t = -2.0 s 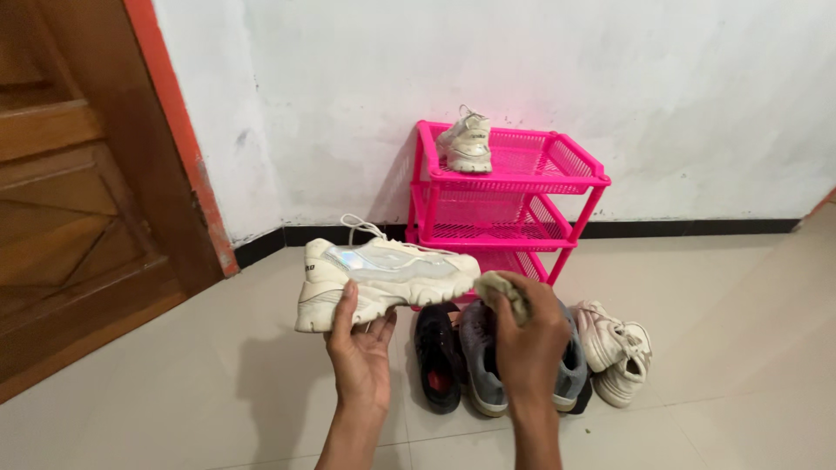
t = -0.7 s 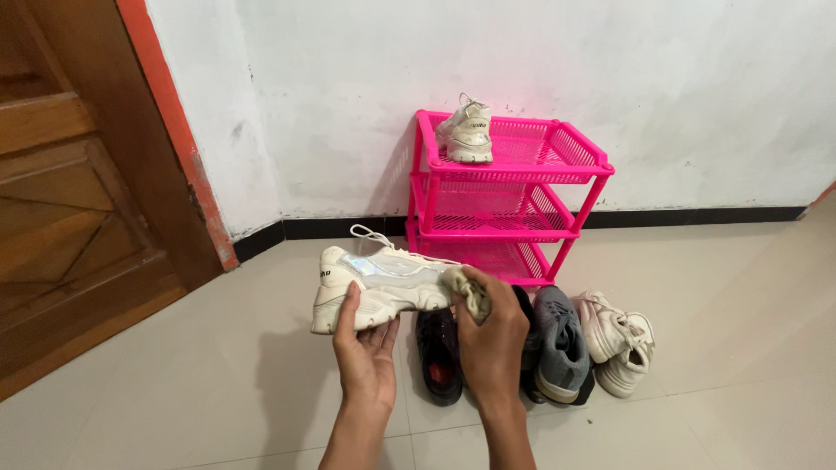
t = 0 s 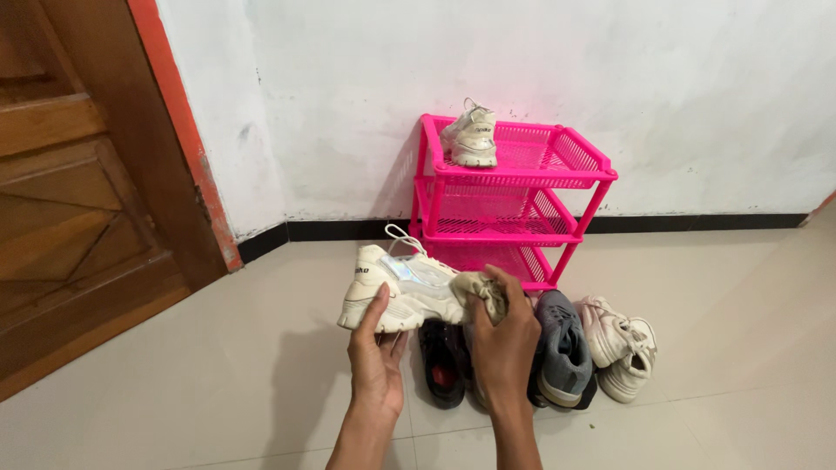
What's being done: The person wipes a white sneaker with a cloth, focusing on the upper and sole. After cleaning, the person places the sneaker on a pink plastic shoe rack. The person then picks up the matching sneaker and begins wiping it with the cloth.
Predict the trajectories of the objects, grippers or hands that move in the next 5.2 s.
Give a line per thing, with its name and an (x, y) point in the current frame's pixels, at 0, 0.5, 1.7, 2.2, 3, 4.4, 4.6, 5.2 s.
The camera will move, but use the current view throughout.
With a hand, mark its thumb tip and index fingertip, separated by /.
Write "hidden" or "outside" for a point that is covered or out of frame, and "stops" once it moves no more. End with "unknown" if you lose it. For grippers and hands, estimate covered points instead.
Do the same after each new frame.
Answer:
white sneaker: (408, 287) (425, 298) (427, 271) (424, 274) (416, 275) stops
crumpled beige cloth: (481, 291) (449, 282) (430, 287) (515, 286) (471, 286) (476, 284) (435, 289) (470, 287)
left hand: (381, 296)/(381, 287) (422, 304)/(407, 291) (396, 302)/(392, 278) (387, 300)/(382, 274) (377, 299)/(375, 280) (380, 300)/(378, 279) (382, 301)/(380, 282) (389, 300)/(379, 279)
right hand: (477, 297)/(490, 268) (450, 296)/(456, 264) (435, 302)/(433, 272) (514, 293)/(520, 266) (475, 298)/(477, 269) (478, 292)/(485, 264) (434, 303)/(437, 274) (470, 292)/(478, 264)

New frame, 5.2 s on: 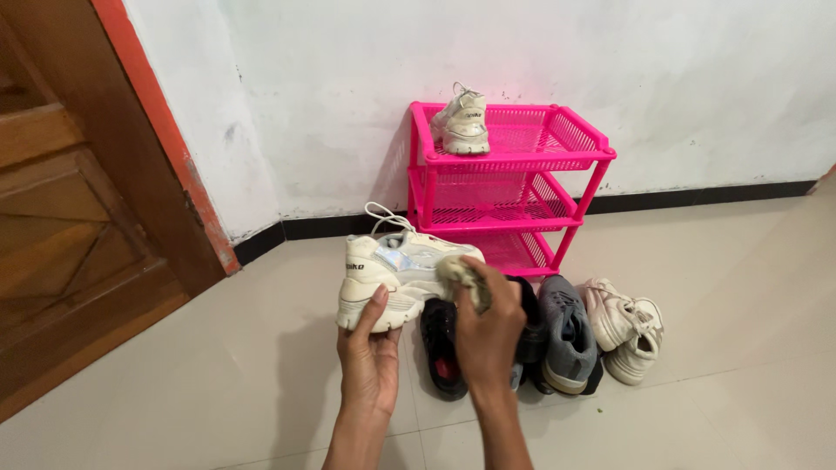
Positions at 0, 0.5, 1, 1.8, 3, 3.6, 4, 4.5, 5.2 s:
white sneaker: (406, 274) (405, 279) (408, 272) (411, 277) (392, 266) (425, 274) (468, 292) (447, 289) (420, 270)
crumpled beige cloth: (461, 278) (428, 279) (482, 280) (440, 279) (422, 288) (540, 276) (571, 281) (540, 279) (424, 293)
left hand: (379, 296)/(369, 275) (380, 294)/(376, 281) (345, 290)/(362, 273) (397, 292)/(385, 291) (292, 292)/(329, 264) (329, 284)/(366, 273) (407, 302)/(432, 300) (400, 299)/(423, 298) (396, 296)/(396, 288)
right hand: (461, 284)/(468, 255) (430, 291)/(432, 261) (481, 287)/(487, 260) (437, 292)/(438, 260) (427, 302)/(426, 271) (539, 283)/(539, 265) (574, 280)/(563, 273) (534, 283)/(544, 275) (419, 302)/(427, 285)

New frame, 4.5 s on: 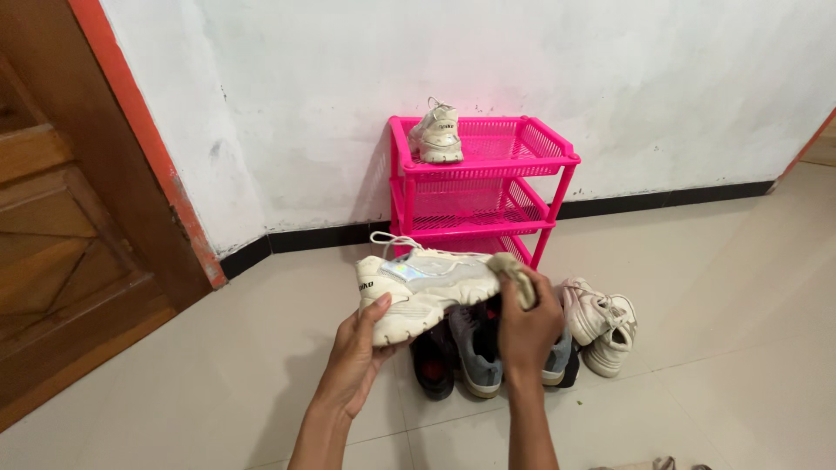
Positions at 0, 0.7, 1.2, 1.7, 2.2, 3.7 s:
white sneaker: (426, 287) (400, 271) (409, 278) (393, 279) (378, 263) (385, 279)
crumpled beige cloth: (513, 275) (403, 290) (419, 283) (436, 284) (350, 318) (401, 285)
left hand: (381, 298)/(405, 298) (377, 296)/(379, 289) (404, 310)/(394, 297) (370, 300)/(377, 295) (333, 291)/(359, 288) (322, 305)/(337, 285)
right hand: (508, 279)/(518, 272) (399, 299)/(405, 283) (413, 290)/(417, 268) (442, 292)/(440, 270) (369, 329)/(356, 310) (414, 296)/(405, 270)

